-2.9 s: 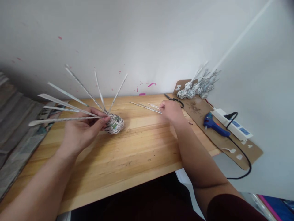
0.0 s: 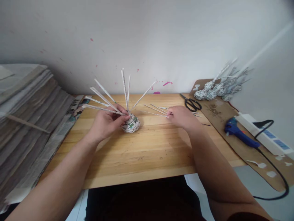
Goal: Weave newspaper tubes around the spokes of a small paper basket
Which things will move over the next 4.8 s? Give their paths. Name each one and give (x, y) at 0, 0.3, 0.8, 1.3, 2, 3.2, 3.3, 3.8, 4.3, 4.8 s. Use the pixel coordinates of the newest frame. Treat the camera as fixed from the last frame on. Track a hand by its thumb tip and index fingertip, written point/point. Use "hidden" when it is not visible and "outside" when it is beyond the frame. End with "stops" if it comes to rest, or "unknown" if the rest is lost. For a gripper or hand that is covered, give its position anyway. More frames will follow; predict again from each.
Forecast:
small woven paper basket with spokes: (130, 122) (131, 122) (135, 129) (135, 129) (136, 128) (134, 127) (135, 127) (133, 124) stops
blue hot glue gun: (239, 132) (239, 132) (239, 132) (239, 132) (239, 132) (227, 131) (201, 133) (160, 128) (157, 128) (157, 128)
left hand: (132, 117)/(126, 116) (132, 117)/(126, 116) (137, 123)/(132, 122) (135, 121)/(134, 121) (133, 121)/(133, 121) (137, 119)/(132, 119) (136, 120)/(132, 118) (132, 116)/(131, 113) stops
right hand: (169, 116)/(167, 118) (163, 115)/(162, 116) (137, 123)/(138, 125) (135, 123)/(139, 124) (136, 122)/(136, 124) (220, 137)/(209, 133) (191, 139)/(184, 137) (150, 137)/(150, 141) (149, 138)/(148, 139) (149, 137)/(153, 144)

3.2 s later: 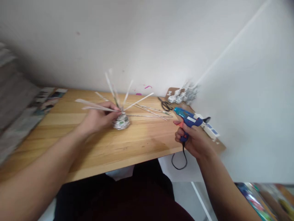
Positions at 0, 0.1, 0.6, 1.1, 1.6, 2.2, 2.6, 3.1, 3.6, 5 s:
blue hot glue gun: (187, 120) (172, 122) (142, 120) (140, 121) (139, 121) (139, 121) (139, 122) (140, 121) (139, 122) (195, 123)
right hand: (183, 123)/(177, 123) (166, 125)/(162, 126) (136, 127)/(135, 132) (134, 128)/(134, 130) (135, 128)/(137, 134) (135, 128)/(139, 136) (135, 128)/(139, 136) (136, 128)/(139, 134) (136, 128)/(139, 134) (195, 126)/(198, 117)

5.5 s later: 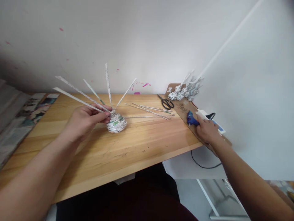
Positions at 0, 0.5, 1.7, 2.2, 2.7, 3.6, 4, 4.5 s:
small woven paper basket with spokes: (116, 122) (111, 118) (113, 125) (113, 126) stops
long newspaper tube with a dark tip: (147, 117) (146, 117) (136, 109) (135, 110) (136, 110) stops
left hand: (113, 113)/(110, 112) (105, 111)/(102, 106) (113, 117)/(113, 114) (114, 119)/(114, 115) (114, 121)/(115, 116) stops
right hand: (198, 124)/(196, 115) (139, 119)/(137, 118) (119, 116)/(117, 115) (119, 116)/(118, 117) (120, 118)/(119, 119) (121, 119)/(119, 121) stops

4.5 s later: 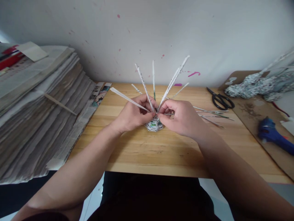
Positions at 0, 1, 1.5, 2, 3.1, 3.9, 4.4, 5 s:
small woven paper basket with spokes: (155, 122) (154, 122) (155, 121) (156, 121) (156, 120) (153, 119) (150, 116) (126, 92)
long newspaper tube with a dark tip: (196, 112) (197, 112) (198, 113) (201, 112) (193, 96) (201, 97) (217, 77) outside
left hand: (156, 117)/(155, 108) (158, 113)/(155, 111) (158, 110)/(153, 110) (160, 116)/(154, 111) (159, 114)/(156, 112) (154, 111)/(149, 109) (150, 109)/(144, 106) (114, 86)/(112, 84)
right hand: (162, 116)/(161, 117) (160, 115)/(162, 116) (161, 116)/(162, 115) (165, 115)/(162, 116) (170, 109)/(166, 111) (237, 86)/(236, 91) (231, 94)/(227, 96) (235, 91)/(223, 100)

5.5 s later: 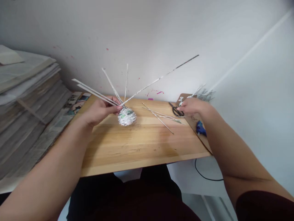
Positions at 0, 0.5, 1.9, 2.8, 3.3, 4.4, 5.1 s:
small woven paper basket with spokes: (126, 115) (128, 121) (131, 122) stops
long newspaper tube with a dark tip: (161, 78) (165, 102) (162, 145) (160, 100) (161, 103) (165, 107) (166, 109)
left hand: (125, 109)/(120, 108) (130, 115)/(127, 113) (135, 116)/(132, 118) (134, 113)/(132, 113) (133, 116)/(133, 117) (136, 111)/(132, 116) (135, 113)/(132, 114)
right hand: (176, 109)/(182, 106) (144, 111)/(144, 116) (135, 113)/(137, 114) (137, 114)/(135, 113) (136, 111)/(133, 112) (138, 112)/(135, 116) (138, 112)/(136, 112)

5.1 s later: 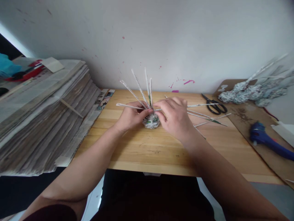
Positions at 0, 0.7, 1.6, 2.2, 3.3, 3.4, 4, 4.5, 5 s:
long newspaper tube with a dark tip: (197, 106) (203, 125) (194, 153) (205, 142) (210, 114) (210, 121) (209, 111) (209, 132) (202, 153)
left hand: (154, 110)/(151, 111) (153, 112)/(150, 115) (154, 118)/(151, 117) (151, 116)/(151, 116) (153, 109)/(147, 107) (145, 98)/(139, 110) (152, 113)/(151, 112) (157, 115)/(154, 115) (152, 113)/(154, 116)
right hand: (158, 109)/(155, 110) (155, 113)/(155, 110) (155, 118)/(155, 116) (156, 116)/(157, 117) (155, 115)/(158, 116) (155, 115)/(158, 115) (155, 115)/(157, 115) (153, 117)/(157, 115) (156, 115)/(156, 114)

